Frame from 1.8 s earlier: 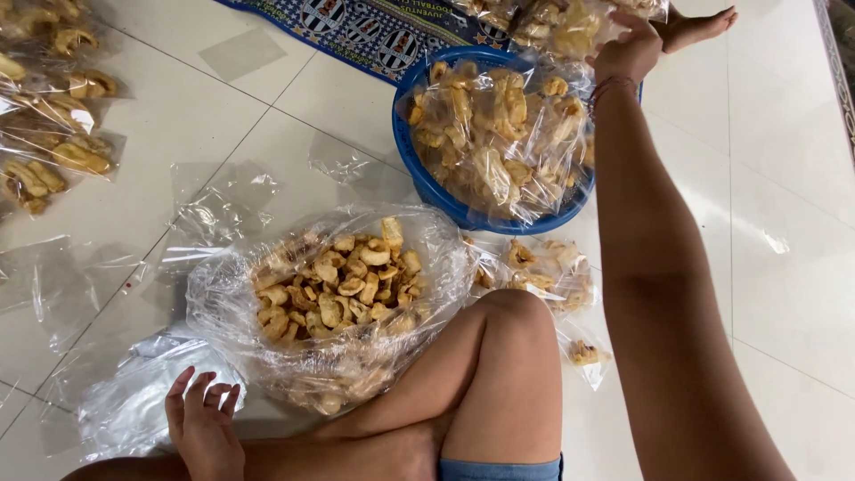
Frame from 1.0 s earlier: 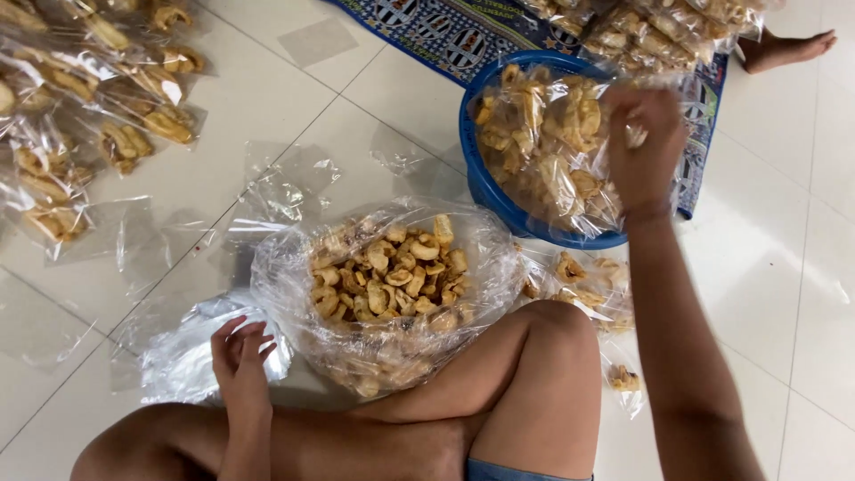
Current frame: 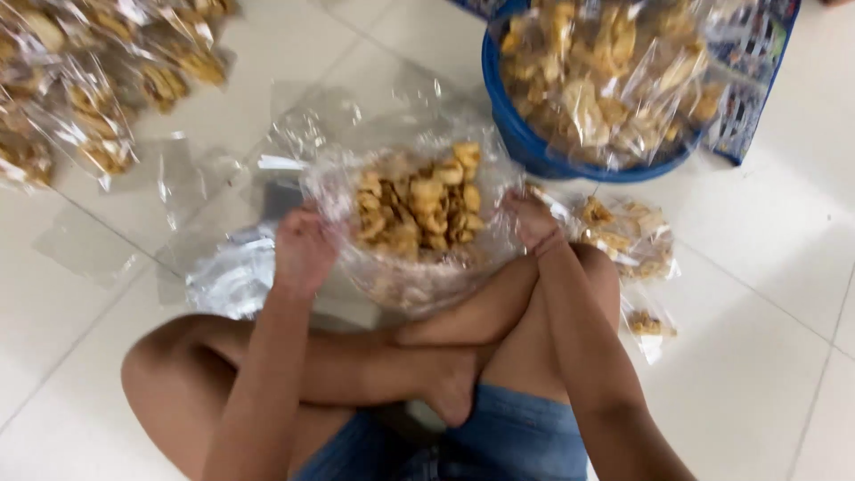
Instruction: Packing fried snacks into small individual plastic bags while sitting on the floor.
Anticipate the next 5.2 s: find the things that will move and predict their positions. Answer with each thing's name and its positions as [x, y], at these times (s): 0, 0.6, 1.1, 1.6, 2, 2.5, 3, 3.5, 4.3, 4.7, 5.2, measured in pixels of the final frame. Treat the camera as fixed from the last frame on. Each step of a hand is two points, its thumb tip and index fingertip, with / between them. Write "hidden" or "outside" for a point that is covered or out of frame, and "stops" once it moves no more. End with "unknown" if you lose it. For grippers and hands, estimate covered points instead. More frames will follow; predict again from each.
large clear plastic bag of fried snacks: [417, 220] [395, 215] [411, 227] [411, 232] [418, 224] stops
small clear plastic bag: hidden hidden hidden hidden hidden hidden hidden [243, 280] [248, 257] [224, 252] [378, 332]
left hand: [308, 209]/[324, 201] [301, 253]/[312, 250] [345, 282]/[329, 277] [292, 240]/[315, 268] [284, 250]/[274, 242] [278, 280]/[263, 248] [280, 277]/[264, 249] [274, 259]/[273, 248] [232, 225]/[237, 227] [214, 229]/[218, 228] [366, 289]/[365, 283]
right hand: [502, 188]/[500, 196] [480, 197]/[493, 210] [503, 199]/[495, 205] [511, 184]/[509, 194] [530, 175]/[529, 187] [510, 177]/[510, 193] [510, 179]/[509, 193] [509, 180]/[509, 195] [513, 181]/[514, 195] [514, 178]/[515, 194] [427, 260]/[410, 268]

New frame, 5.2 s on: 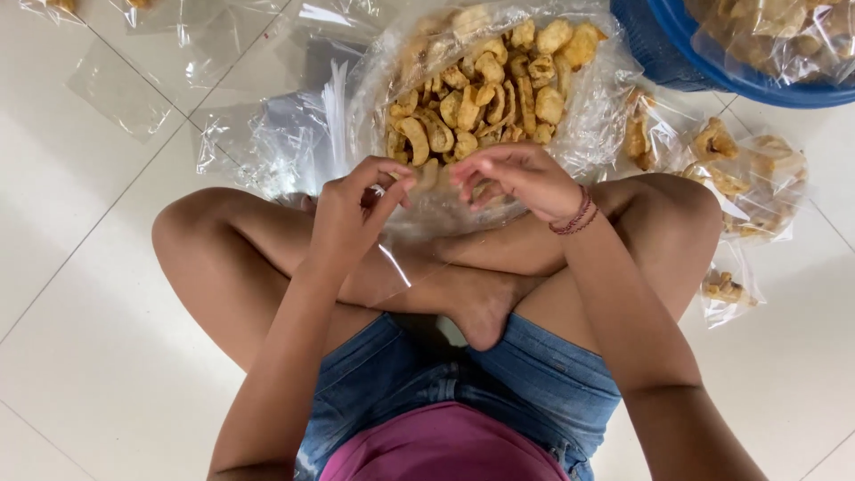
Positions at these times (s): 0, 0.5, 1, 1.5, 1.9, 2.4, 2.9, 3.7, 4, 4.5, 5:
small clear plastic bag: [414, 234] [435, 193] [454, 162] [450, 153] [451, 165] [454, 171] [447, 159] [445, 174] [427, 178] [426, 177] [435, 167]
left hand: [407, 181]/[407, 174] [413, 161]/[408, 156] [473, 183]/[463, 169] [472, 183]/[461, 170] [476, 182]/[458, 163] [476, 193]/[457, 167] [458, 187]/[450, 180] [432, 185]/[424, 180] [449, 204]/[446, 198] [483, 228]/[489, 211] [418, 183]/[427, 158]
right hand: [487, 156]/[464, 163] [482, 167]/[474, 165] [476, 175]/[466, 168] [470, 179]/[466, 168] [472, 175]/[460, 176] [470, 178]/[460, 182] [469, 171]/[464, 176] [457, 175]/[455, 176] [454, 196]/[440, 191] [453, 191]/[451, 179] [451, 194]/[449, 181]

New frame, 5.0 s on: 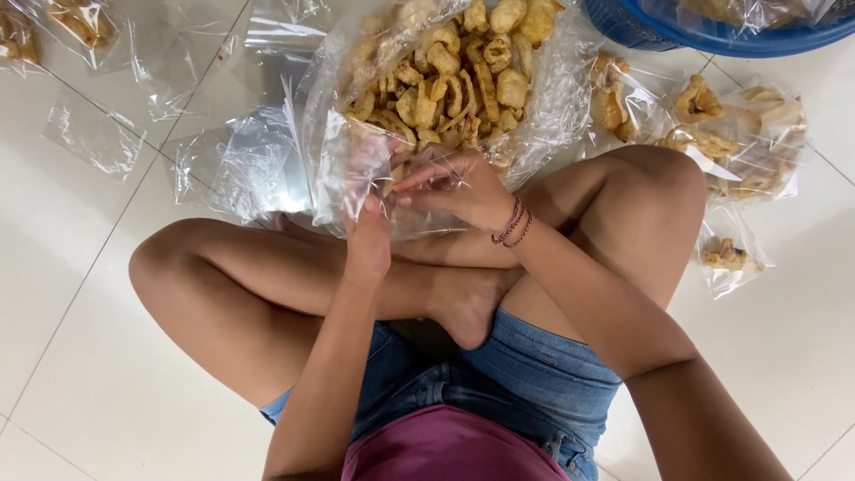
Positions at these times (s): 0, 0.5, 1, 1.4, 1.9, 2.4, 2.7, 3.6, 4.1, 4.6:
small clear plastic bag: [385, 174] [399, 173] [364, 194] [351, 189] [354, 172] [355, 172] [362, 172] [354, 177] stops
round golden fried snack piece: [512, 88] [512, 88] [504, 91] [456, 83] [398, 175] [402, 172] [388, 173] [388, 185] [403, 170] [389, 181]
left hand: [370, 193]/[382, 164] [344, 161]/[375, 124] [291, 176]/[342, 127] [277, 183]/[332, 139] [287, 169]/[346, 125] [282, 165]/[339, 119] [306, 161]/[349, 126] [293, 167]/[335, 140] [291, 165]/[332, 135] [290, 161]/[343, 133]
right hand: [401, 201]/[397, 187] [405, 202]/[393, 165] [515, 114]/[510, 73] [467, 106]/[474, 94] [415, 193]/[415, 158] [415, 189]/[414, 153] [406, 192]/[410, 159] [402, 198]/[404, 177] [423, 187]/[425, 160] [407, 199]/[408, 183]

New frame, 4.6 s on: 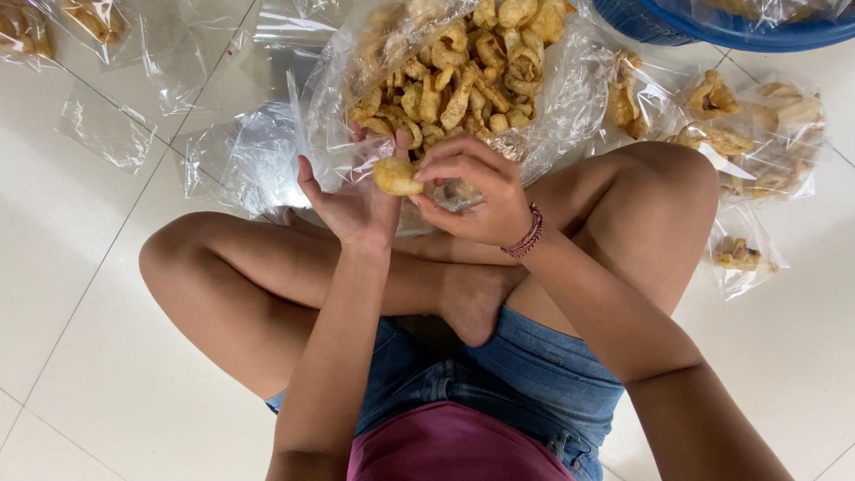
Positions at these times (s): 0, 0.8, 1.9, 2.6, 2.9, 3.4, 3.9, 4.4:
small clear plastic bag: [358, 167] [370, 182] [377, 179] [357, 182] [352, 177] [355, 179] [367, 170] [373, 174]
round golden fried snack piece: [397, 176] [422, 245] [394, 180] [362, 180] [361, 173] [363, 175] [364, 162] [337, 162]
long golden fried snack piece: hidden hidden hidden hidden [465, 141] [457, 128] [414, 181] [385, 183]
left hand: [299, 156]/[351, 127] [308, 150]/[361, 138] [319, 152]/[376, 124] [289, 168]/[344, 130] [286, 163]/[342, 123] [290, 158]/[344, 123] [297, 152]/[351, 123] [302, 147]/[343, 126]
right hand: [415, 195]/[416, 179] [439, 254]/[396, 194] [414, 196]/[406, 181] [459, 160]/[459, 151] [450, 154]/[446, 146] [444, 134]/[449, 110] [415, 202]/[428, 189] [428, 191]/[408, 175]

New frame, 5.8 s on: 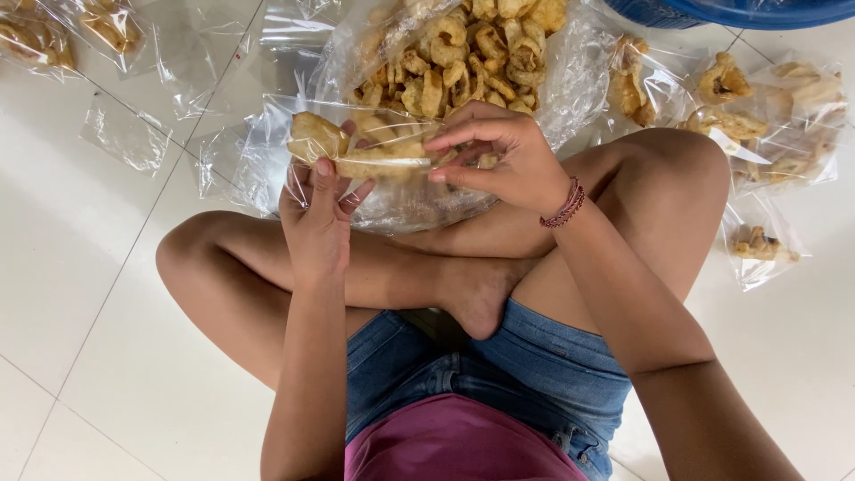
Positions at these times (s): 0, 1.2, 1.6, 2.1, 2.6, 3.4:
small clear plastic bag: [363, 144] [368, 147] [362, 149] [393, 161] [710, 81] [770, 150]
round golden fried snack piece: [317, 138] [337, 135] [320, 134] [353, 139] [711, 37] hidden
long golden fried snack piece: [381, 163] [385, 169] [345, 178] [359, 178] [670, 60] hidden
left hand: [323, 169]/[323, 155] [331, 170]/[336, 138] [348, 171]/[351, 129] [401, 177]/[383, 141] [345, 181]/[338, 148] [303, 141]/[252, 115]
right hand: [431, 173]/[429, 149] [439, 152]/[429, 148] [457, 167]/[407, 172] [449, 189]/[459, 105] [727, 162]/[732, 154] [805, 170]/[809, 170]

